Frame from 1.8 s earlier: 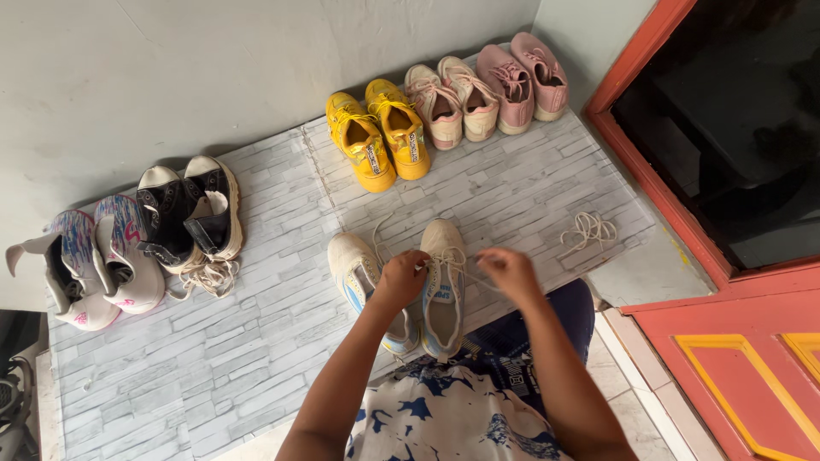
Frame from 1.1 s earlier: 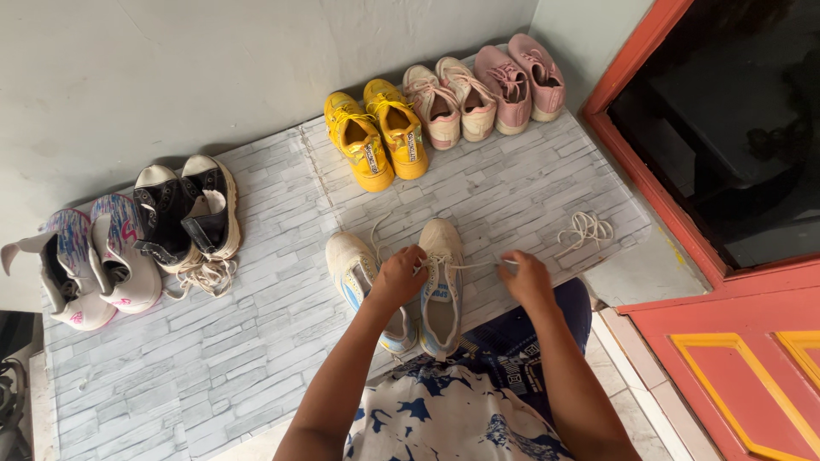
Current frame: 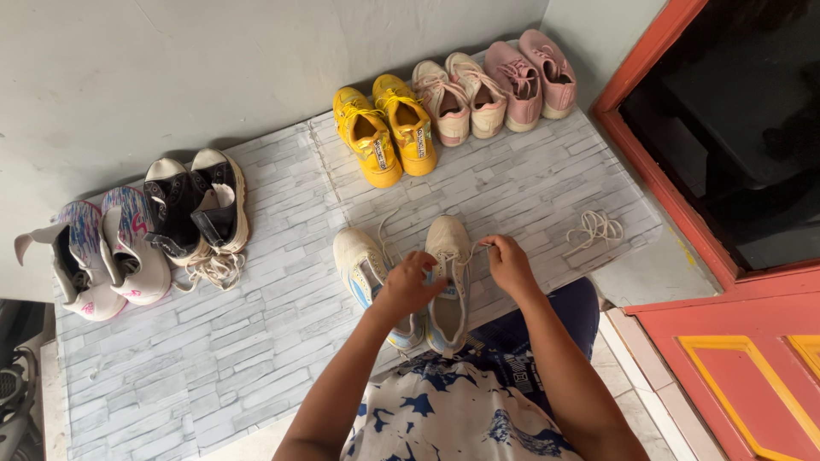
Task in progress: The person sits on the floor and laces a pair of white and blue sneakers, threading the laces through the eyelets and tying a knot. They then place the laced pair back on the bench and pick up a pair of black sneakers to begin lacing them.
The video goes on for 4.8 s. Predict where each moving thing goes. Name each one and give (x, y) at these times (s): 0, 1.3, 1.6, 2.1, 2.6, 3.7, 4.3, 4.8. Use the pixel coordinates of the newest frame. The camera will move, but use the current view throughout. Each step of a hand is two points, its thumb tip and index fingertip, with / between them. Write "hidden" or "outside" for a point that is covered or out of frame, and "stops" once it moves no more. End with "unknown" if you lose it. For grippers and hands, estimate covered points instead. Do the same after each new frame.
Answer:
white shoelace: (461, 259) (445, 258) (442, 258) (424, 267) (442, 258) (441, 265) (448, 259) (452, 263)
left hand: (444, 282)/(431, 265) (432, 264)/(432, 264) (416, 248)/(414, 241) (330, 234)/(329, 236) (420, 271)/(419, 261) (391, 216)/(389, 213) (435, 257)/(437, 250) (448, 272)/(448, 269)
right hand: (492, 246)/(484, 242) (443, 271)/(445, 264) (456, 264)/(452, 254) (464, 245)/(455, 232) (459, 243)/(450, 237) (465, 253)/(458, 247) (462, 283)/(463, 266) (467, 280)/(459, 271)

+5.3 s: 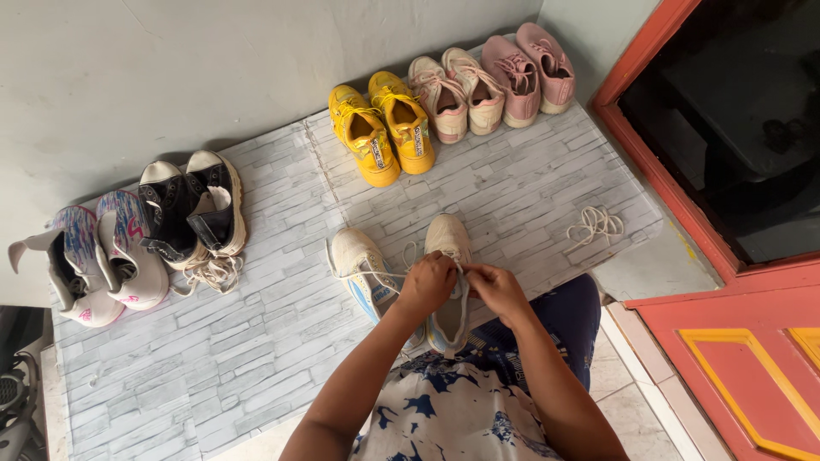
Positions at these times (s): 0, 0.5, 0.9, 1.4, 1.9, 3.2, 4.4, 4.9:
white shoelace: (456, 261) (455, 261) (457, 266) (454, 265) (450, 261) (443, 259) (439, 259) (432, 260)
left hand: (453, 270)/(453, 270) (423, 252)/(424, 241) (421, 269)/(425, 253) (418, 264)/(422, 258) (427, 264)/(428, 262) (431, 278)/(434, 268) (425, 258)/(423, 256) (363, 240)/(362, 237)
right hand: (471, 275)/(462, 271) (511, 243)/(509, 242) (513, 241)/(515, 234) (483, 272)/(485, 267) (471, 272)/(468, 261) (455, 274)/(452, 268) (444, 276)/(443, 269) (466, 262)/(454, 253)

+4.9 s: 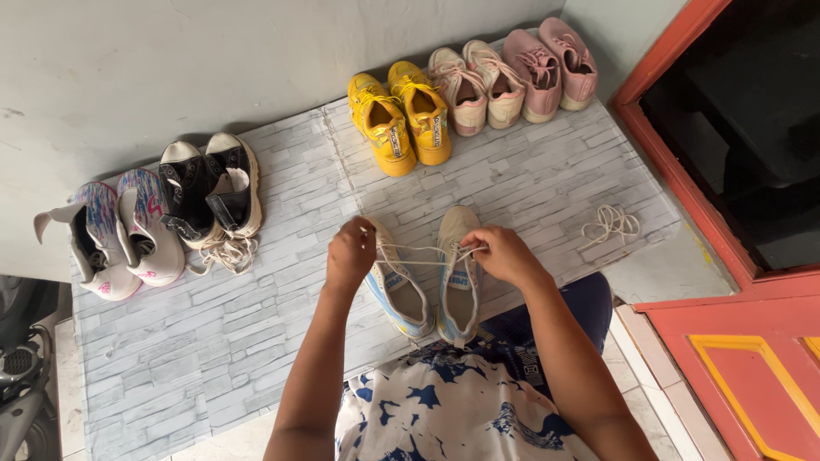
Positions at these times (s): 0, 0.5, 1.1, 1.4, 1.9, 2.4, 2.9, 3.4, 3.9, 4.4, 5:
white shoelace: (442, 254) (449, 260) (433, 260) (421, 260) (431, 245) (456, 244) (456, 246) (461, 255) (462, 260) (463, 260) (471, 262)
left hand: (374, 231)/(373, 228) (437, 271)/(436, 257) (395, 260)/(392, 260) (387, 268)/(385, 267) (429, 251)/(432, 250) (413, 205)/(425, 202) (389, 182)/(397, 172) (451, 243)/(453, 237) (463, 276)/(464, 270) (466, 277)/(466, 271) (453, 261)/(452, 251)
right hand: (477, 256)/(465, 247) (462, 259)/(456, 252) (459, 251)/(453, 247) (441, 262)/(433, 241) (442, 244)/(445, 240) (477, 242)/(483, 243) (478, 243)/(484, 239) (469, 289)/(474, 275) (484, 281)/(476, 276) (482, 281)/(475, 273) (507, 252)/(506, 250)

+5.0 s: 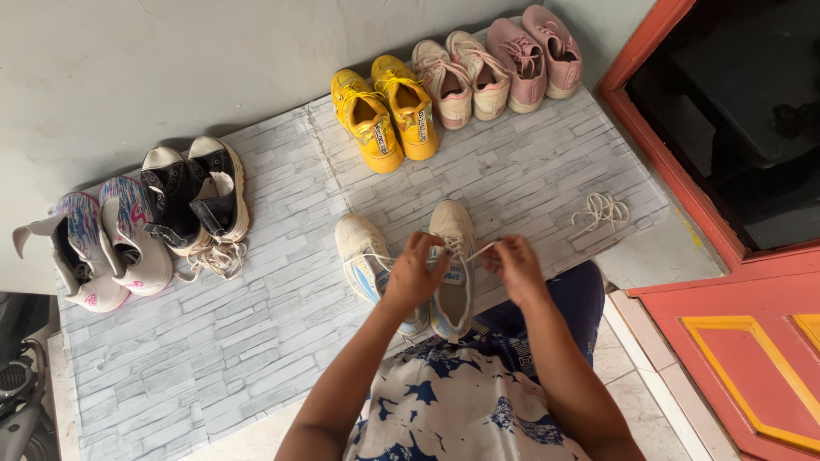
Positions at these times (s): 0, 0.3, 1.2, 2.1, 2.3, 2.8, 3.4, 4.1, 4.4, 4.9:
white shoelace: (461, 255) (466, 258) (462, 258) (454, 254) (457, 253) (442, 262) (442, 260) (431, 254) (422, 258) (417, 243)
left hand: (443, 255)/(441, 245) (422, 258)/(425, 243) (435, 267)/(433, 255) (429, 260)/(427, 249) (448, 278)/(435, 261) (433, 275)/(436, 266) (432, 272)/(433, 266) (368, 231)/(366, 227) (338, 245)/(338, 245) (383, 244)/(383, 241)
right hand: (497, 244)/(496, 242) (573, 222)/(582, 219) (509, 254)/(510, 245) (490, 256)/(489, 244) (486, 250)/(481, 245) (450, 271)/(450, 256) (447, 271)/(451, 255) (461, 253)/(460, 246) (440, 246)/(436, 240) (433, 232)/(429, 223)

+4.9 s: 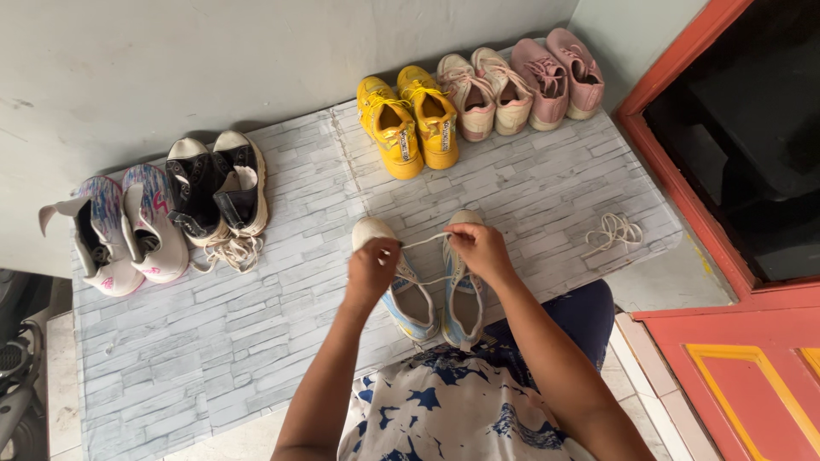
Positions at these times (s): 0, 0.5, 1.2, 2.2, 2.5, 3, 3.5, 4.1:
white shoelace: (432, 248) (454, 246) (463, 245) (469, 268) (469, 268) (469, 265) (480, 274) (466, 274)
left hand: (399, 247)/(399, 244) (430, 224)/(442, 224) (404, 194)/(415, 188) (467, 283)/(468, 276) (470, 287)/(470, 282) (475, 284)/(473, 280) (453, 288)/(441, 253) (447, 284)/(444, 279)
right hand: (449, 239)/(446, 230) (468, 251)/(476, 250) (490, 251)/(497, 256) (485, 289)/(479, 283) (485, 288)/(478, 283) (487, 286)/(481, 284) (574, 252)/(573, 249) (484, 289)/(483, 282)

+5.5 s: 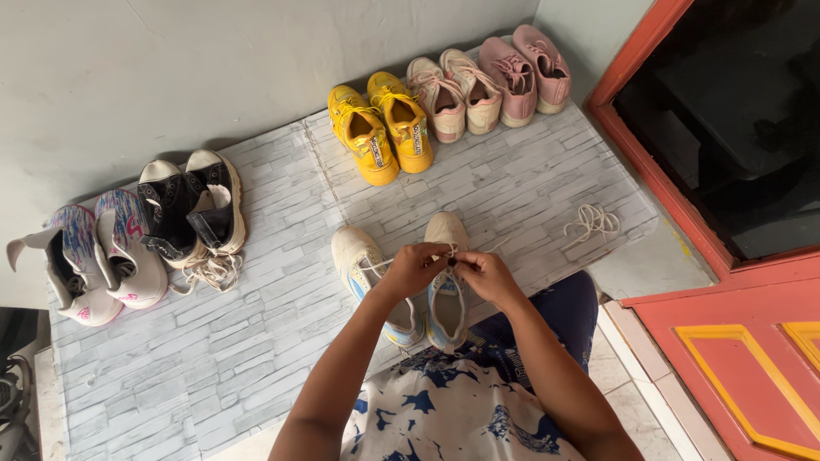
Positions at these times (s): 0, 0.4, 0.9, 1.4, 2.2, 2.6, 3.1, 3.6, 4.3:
left hand: (447, 261)/(451, 250) (451, 262)/(452, 252) (448, 258)/(450, 254) (450, 263)/(448, 261) (401, 267)/(410, 248) (427, 279)/(434, 264) (435, 285)/(435, 279) (429, 282)/(433, 267) (440, 267)/(450, 259)
right hand: (456, 268)/(451, 257) (459, 270)/(458, 257) (461, 268)/(468, 264) (456, 274)/(458, 265) (510, 267)/(521, 275) (468, 287)/(464, 271) (462, 289)/(465, 283) (472, 290)/(467, 279) (480, 262)/(470, 263)

